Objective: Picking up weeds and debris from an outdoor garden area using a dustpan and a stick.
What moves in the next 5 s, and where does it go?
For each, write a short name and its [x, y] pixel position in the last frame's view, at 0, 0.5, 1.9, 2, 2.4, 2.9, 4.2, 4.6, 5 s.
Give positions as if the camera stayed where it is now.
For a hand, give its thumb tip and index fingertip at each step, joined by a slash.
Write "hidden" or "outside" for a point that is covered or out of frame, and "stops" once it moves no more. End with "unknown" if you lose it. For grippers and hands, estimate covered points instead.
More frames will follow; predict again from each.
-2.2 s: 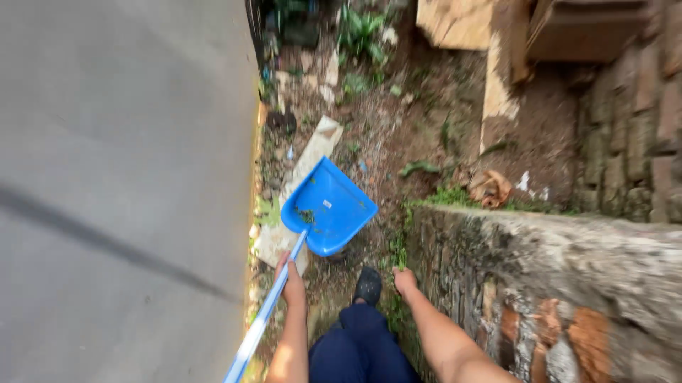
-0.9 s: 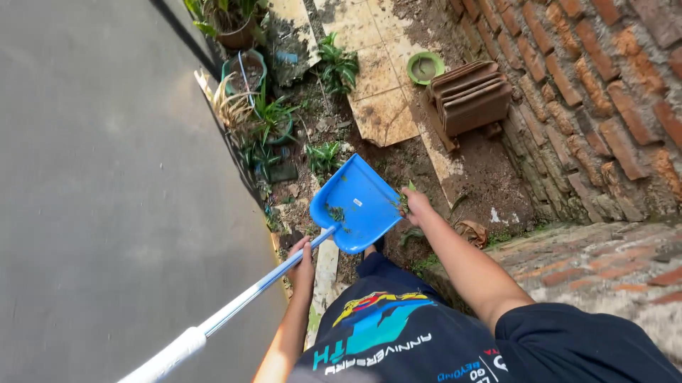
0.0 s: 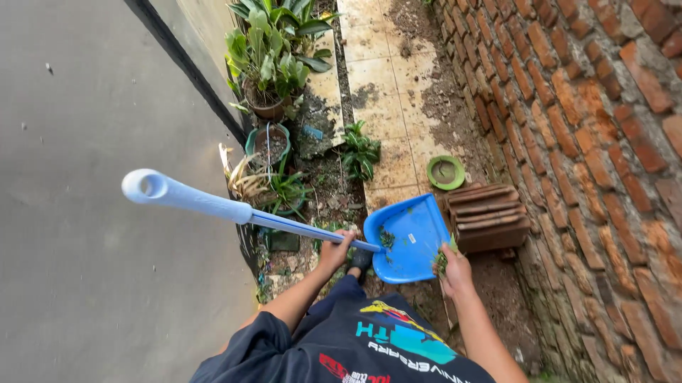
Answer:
blue long-handled dustpan: [409, 239] [401, 176] [450, 206] [455, 216] [464, 266] [477, 286] [506, 295] [507, 306] [507, 305]
clump of green weeds: [441, 261] [424, 182] [442, 205] [445, 213] [457, 261] [470, 279] [500, 290] [501, 301] [502, 300]
left hand: [353, 233]/[352, 240] [358, 165]/[355, 174] [416, 171]/[409, 176] [420, 181]/[416, 185] [440, 228]/[432, 229] [461, 255]/[453, 255] [481, 269]/[477, 272] [481, 278]/[477, 280] [482, 277]/[479, 280]
right hand: [444, 245]/[438, 243] [427, 165]/[423, 170] [446, 319]/[448, 319] [430, 347]/[427, 348] outside [419, 382]/[416, 382] [494, 374]/[496, 376] [494, 369]/[502, 365] [489, 373]/[489, 377]

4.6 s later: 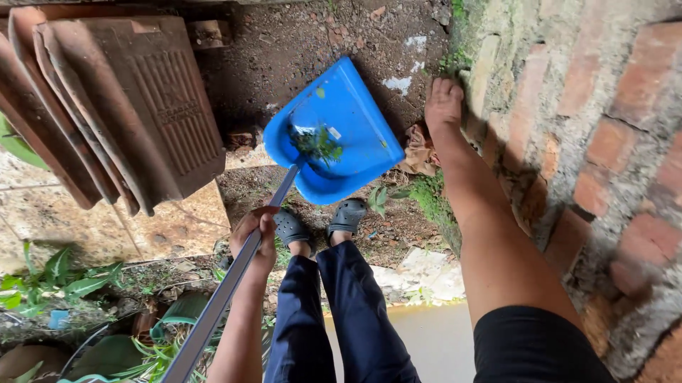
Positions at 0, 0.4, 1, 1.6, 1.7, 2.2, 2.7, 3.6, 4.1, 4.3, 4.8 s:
blue long-handled dustpan: [332, 133] [332, 132] [333, 131] [333, 131] [332, 131] [335, 133] [333, 130] [331, 131] [326, 158] [327, 144] [317, 131]
clump of green weeds: [321, 146] [322, 144] [323, 144] [324, 144] [322, 146] [325, 147] [324, 143] [318, 131] [314, 144] [309, 125] [299, 110]
left hand: [266, 211]/[272, 209] [263, 204]/[272, 202] [261, 202]/[270, 201] [257, 204]/[266, 203] [255, 204]/[265, 204] [247, 205]/[258, 209] [255, 204]/[264, 206] [212, 285]/[209, 274] outside outside outside
right hand: [439, 97]/[436, 74] [442, 103]/[447, 101] [447, 75]/[452, 70] [373, 125]/[369, 112] [420, 71]/[427, 69] [457, 70]/[460, 66] [448, 100]/[449, 97] [439, 309]/[441, 298] outside outside outside

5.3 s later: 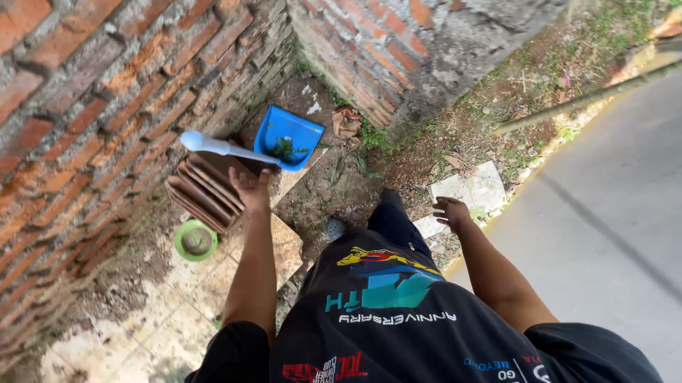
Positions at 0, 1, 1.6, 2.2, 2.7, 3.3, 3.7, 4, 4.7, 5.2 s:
left hand: [263, 172]/[231, 166] [350, 211]/[347, 209] [355, 208]/[353, 205] [358, 205]/[355, 202] [358, 204]/[356, 201] [359, 204]/[357, 202] [358, 206]/[356, 203] [361, 206]/[358, 202] [347, 204]/[345, 200] [239, 152]/[191, 161]
right hand: [440, 200]/[436, 197] [378, 126]/[375, 133] [372, 119]/[368, 126] [370, 148]/[374, 154] [383, 140]/[379, 138] [374, 124]/[369, 126] [376, 132]/[373, 134] [371, 136]/[374, 141] [392, 168]/[389, 172] [403, 168]/[407, 172]

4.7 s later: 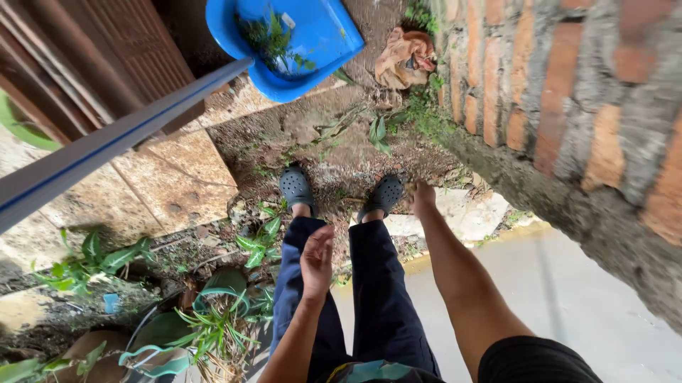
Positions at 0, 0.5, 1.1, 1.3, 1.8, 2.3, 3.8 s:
blue long-handled dustpan: [288, 37] [288, 37] [277, 68] [309, 136] [440, 288] [447, 290] [430, 244]
clump of green weeds: [271, 40] [271, 40] [260, 54] [286, 105] [388, 220] [395, 233] [407, 199]
left hand: [330, 241]/[329, 230] [32, 263]/outside [114, 269]/[94, 258] outside unknown
right hand: [417, 181]/[410, 184] [453, 266]/[455, 280] outside outside/[498, 380] [508, 346]/[498, 322] outside outside

